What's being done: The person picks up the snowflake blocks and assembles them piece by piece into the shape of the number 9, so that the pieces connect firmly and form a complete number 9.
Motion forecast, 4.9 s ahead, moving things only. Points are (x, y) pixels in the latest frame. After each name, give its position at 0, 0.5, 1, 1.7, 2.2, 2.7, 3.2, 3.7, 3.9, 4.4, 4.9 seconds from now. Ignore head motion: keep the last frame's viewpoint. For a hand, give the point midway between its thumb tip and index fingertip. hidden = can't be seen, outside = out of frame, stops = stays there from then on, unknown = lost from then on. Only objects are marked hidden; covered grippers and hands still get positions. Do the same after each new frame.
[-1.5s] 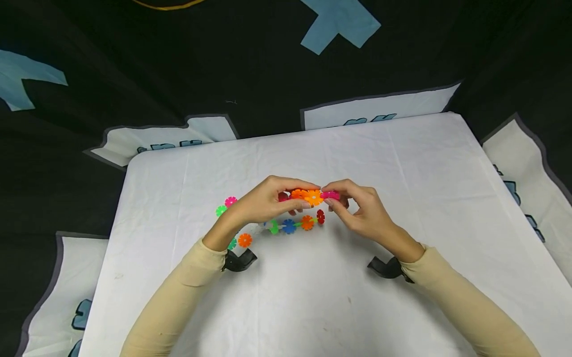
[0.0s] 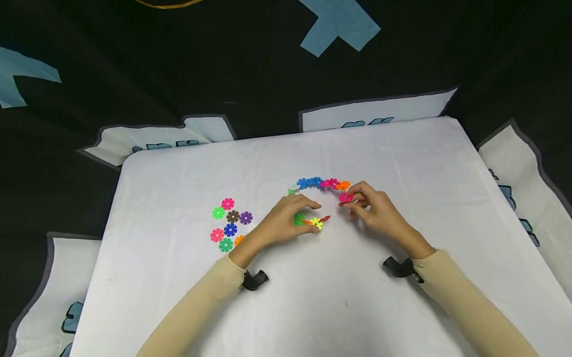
multicolored chain of linked snowflake blocks: (318, 201) (312, 212) (306, 216) (300, 217) stops
left hand: (313, 219) (298, 237) (284, 242) (287, 243) stops
right hand: (340, 203) (330, 234) (323, 240) (299, 245) (296, 247) (316, 235) (309, 247) (304, 245) (303, 246) stops

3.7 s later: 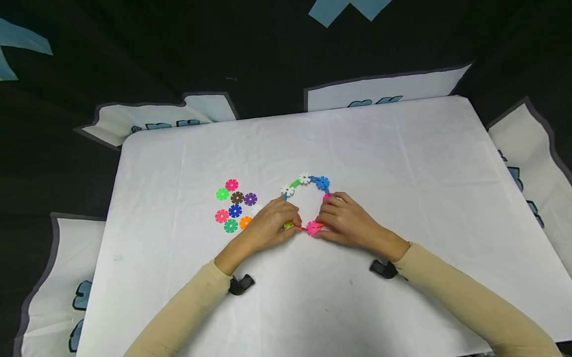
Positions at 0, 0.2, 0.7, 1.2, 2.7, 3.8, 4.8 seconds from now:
left hand: (293, 228) (293, 227) (295, 227) (294, 227) (296, 227) (299, 230) (290, 217)
right hand: (310, 228) (309, 229) (306, 229) (305, 228) (308, 228) (337, 216) (335, 212)

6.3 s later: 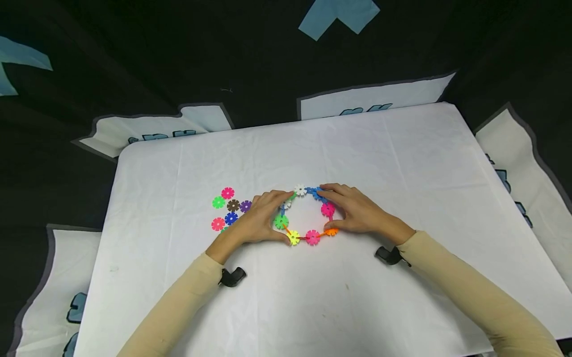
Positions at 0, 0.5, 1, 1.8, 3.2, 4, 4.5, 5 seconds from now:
left hand: (287, 217) (292, 228) (284, 237) (291, 236) (293, 219) (293, 218) (294, 219) (311, 236)
right hand: (313, 211) (317, 219) (319, 220) (327, 217) (329, 228) (330, 229) (330, 228) (318, 232)

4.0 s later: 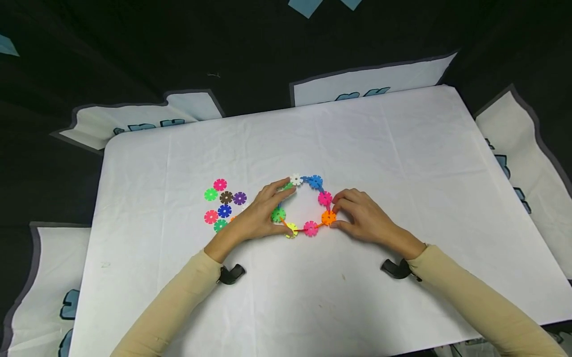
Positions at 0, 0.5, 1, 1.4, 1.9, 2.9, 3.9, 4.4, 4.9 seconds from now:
left hand: (288, 211) (288, 212) (306, 228) stops
right hand: (326, 221) (326, 220) (313, 224) (313, 223) (315, 220) (307, 225) (316, 217) (313, 218) (313, 224)

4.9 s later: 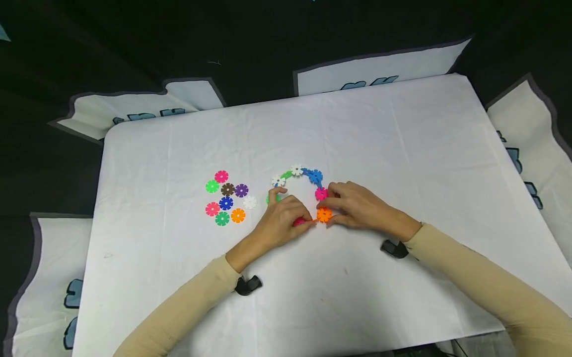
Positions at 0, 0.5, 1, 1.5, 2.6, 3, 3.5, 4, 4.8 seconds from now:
white snowflake block: (248, 202) (248, 202) (248, 202) (248, 202) (248, 202) (248, 202) (249, 208) (312, 203) (352, 194)
left hand: (305, 222) (302, 220) (303, 220) (302, 221) (241, 209) (240, 209) (245, 208) (304, 203) (288, 181)
right hand: (316, 218) (312, 218) (313, 218) (312, 220) (309, 214) (319, 200) (311, 194) (318, 204) (344, 195)

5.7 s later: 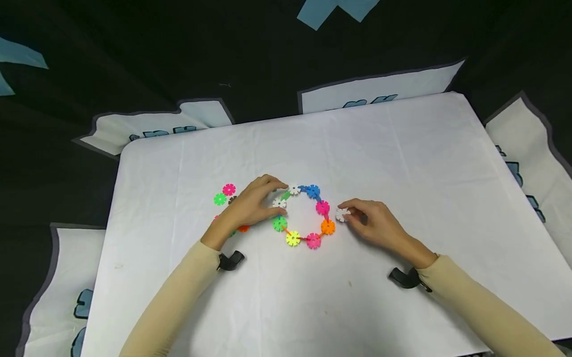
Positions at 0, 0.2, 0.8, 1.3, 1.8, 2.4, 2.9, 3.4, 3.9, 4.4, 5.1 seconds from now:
multicolored chain of linked snowflake blocks: (303, 215) (301, 216) (304, 214) (304, 215) (304, 214) (304, 213) (303, 213) (303, 214) (303, 213) (300, 204) (302, 201)
white snowflake block: (342, 214) (334, 214) (331, 215) (333, 214) (335, 213) (340, 211) (341, 211) (342, 211) (341, 212) (335, 211) hidden
left hand: (281, 199) (273, 206) (277, 205) (286, 237) (288, 236) (293, 239) (293, 238) (293, 239) (294, 239) (290, 222) (290, 216)
right hand: (335, 213) (328, 214) (323, 214) (325, 213) (327, 212) (332, 211) (333, 209) (334, 210) (333, 211) (328, 210) (323, 207)

